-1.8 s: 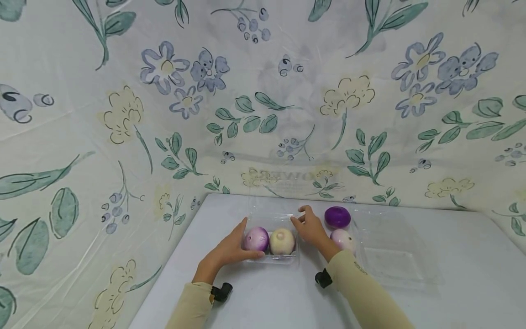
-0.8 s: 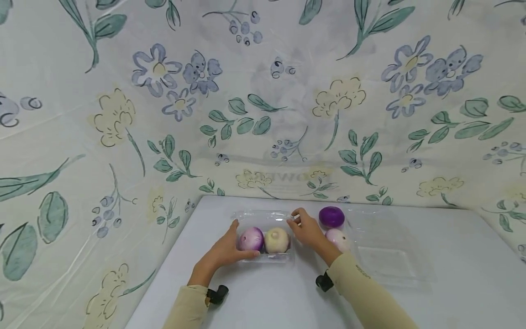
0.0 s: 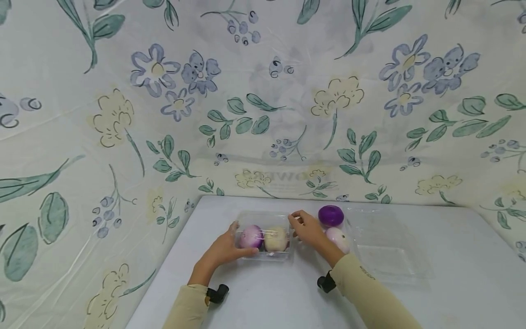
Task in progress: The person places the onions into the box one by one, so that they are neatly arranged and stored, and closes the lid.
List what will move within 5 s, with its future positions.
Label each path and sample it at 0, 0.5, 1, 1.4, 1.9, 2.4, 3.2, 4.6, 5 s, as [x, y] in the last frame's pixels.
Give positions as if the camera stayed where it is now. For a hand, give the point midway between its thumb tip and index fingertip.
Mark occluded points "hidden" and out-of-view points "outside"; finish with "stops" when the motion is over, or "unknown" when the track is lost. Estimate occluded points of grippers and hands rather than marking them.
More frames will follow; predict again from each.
clear plastic clamshell box with a pink and a cream onion: [264, 237] [262, 235] [266, 233] [267, 233] [268, 233] [270, 234] [267, 226] [271, 224] [271, 224]
left hand: [234, 234] [229, 232] [227, 228] [227, 230] [225, 231] [228, 231] [241, 224] [228, 210] [226, 210]
right hand: [276, 216] [278, 219] [281, 217] [285, 224] [280, 235] [282, 234] [268, 223] [286, 218] [309, 217]

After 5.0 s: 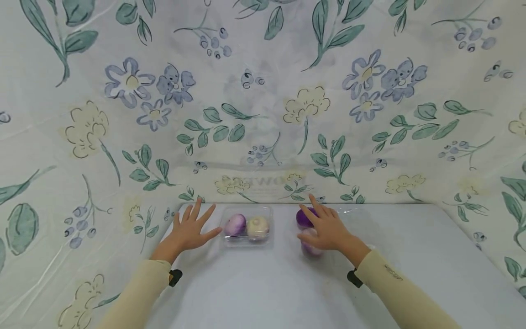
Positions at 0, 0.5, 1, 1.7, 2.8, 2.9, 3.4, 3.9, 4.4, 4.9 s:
white and pink onion: [311, 245] [311, 245] [311, 245] [311, 245] [311, 245] [311, 245] [315, 242] [316, 244] [315, 244] [312, 234]
left hand: [205, 216] [215, 215] [238, 211] unknown
right hand: [285, 219] [313, 219] [340, 221] [353, 235] [357, 244] [357, 244] unknown

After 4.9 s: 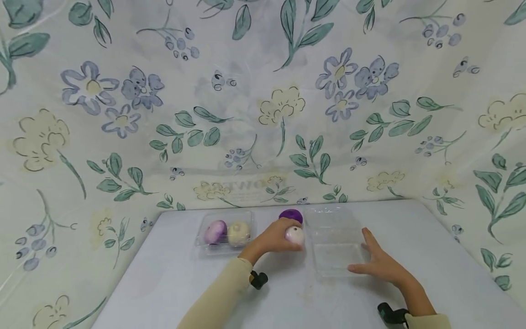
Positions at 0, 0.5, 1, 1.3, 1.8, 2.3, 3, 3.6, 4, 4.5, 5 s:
white and pink onion: [293, 237] [303, 230] [323, 234] [334, 240] [346, 248] [354, 249] [355, 249] [353, 248] stops
left hand: [288, 236] [298, 229] [317, 233] [327, 239] [338, 247] [345, 248] [346, 247] [344, 239] [330, 228] [314, 218] [295, 211]

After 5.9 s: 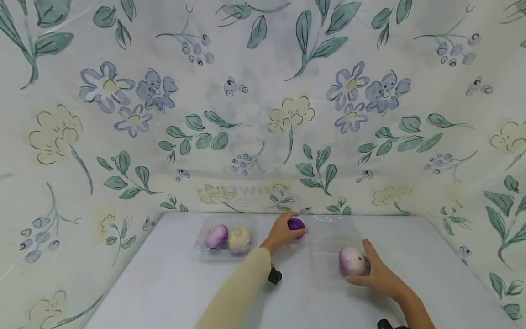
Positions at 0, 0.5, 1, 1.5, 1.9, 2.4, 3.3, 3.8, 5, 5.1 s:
dark purple onion: [295, 227] [296, 227] [297, 228] [297, 229] [296, 230] [296, 233] [297, 231] [320, 239] [329, 253] [329, 254]
left hand: [288, 220] [288, 223] [290, 227] [290, 230] [290, 229] [290, 232] [291, 231] [314, 238] [322, 250] [322, 251]

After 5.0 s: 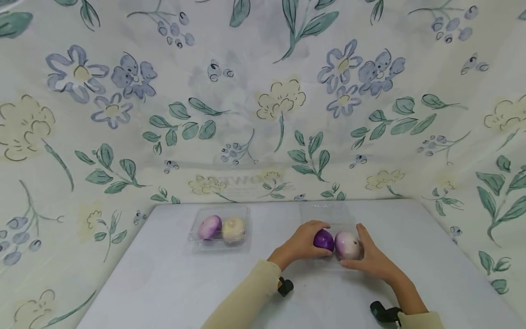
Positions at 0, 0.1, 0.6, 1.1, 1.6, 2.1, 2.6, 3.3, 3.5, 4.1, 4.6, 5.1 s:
dark purple onion: [323, 241] [322, 242] [318, 243] [313, 245] [308, 247] stops
left hand: [316, 238] [315, 239] [311, 242] [308, 242] [305, 232] [288, 209] [285, 207] [286, 212] [286, 212] [285, 207] stops

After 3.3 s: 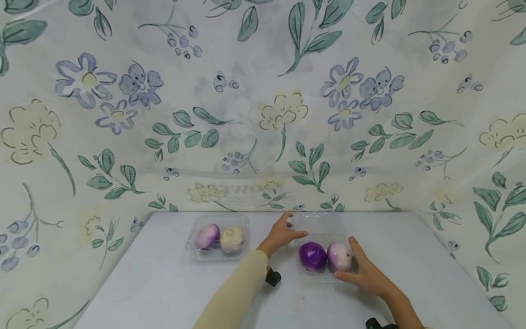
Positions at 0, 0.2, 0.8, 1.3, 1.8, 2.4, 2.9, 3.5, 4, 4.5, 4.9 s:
left hand: [286, 222] [286, 222] [285, 216] [285, 213] [288, 213] [293, 223] [298, 244] [290, 250] [288, 250] [288, 250] [291, 245]

